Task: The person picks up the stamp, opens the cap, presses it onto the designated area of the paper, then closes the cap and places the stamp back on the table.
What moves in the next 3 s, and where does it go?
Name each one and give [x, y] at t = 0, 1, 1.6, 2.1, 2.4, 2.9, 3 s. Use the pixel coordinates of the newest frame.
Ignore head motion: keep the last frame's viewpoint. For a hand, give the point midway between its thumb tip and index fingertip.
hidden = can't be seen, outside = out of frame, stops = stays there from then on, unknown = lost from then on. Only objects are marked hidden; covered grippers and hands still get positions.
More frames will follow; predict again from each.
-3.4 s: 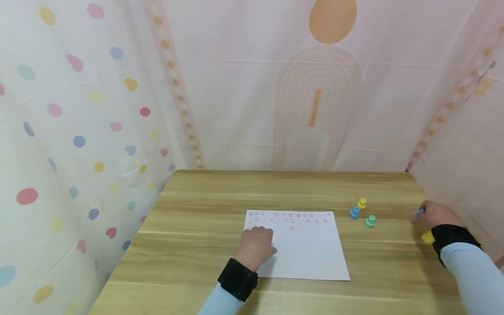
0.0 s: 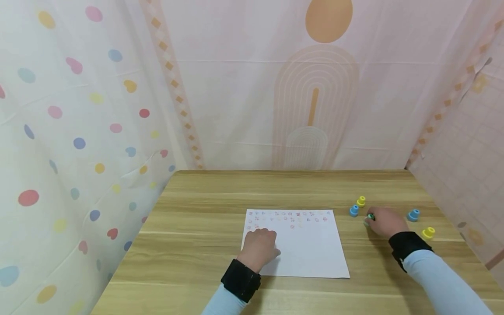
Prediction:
green stamp: [369, 218] [353, 221] [334, 222] [321, 225] [313, 226] [299, 230] [297, 230]
green stamp cap: [367, 222] [349, 225] [329, 224] [316, 227] [309, 228] [295, 232] [292, 231]
left hand: [264, 247] [267, 246] [269, 244] [272, 240] [275, 236] [279, 233] [280, 232]
right hand: [354, 217] [339, 219] [321, 219] [308, 224] [301, 225] [287, 228] [285, 228]

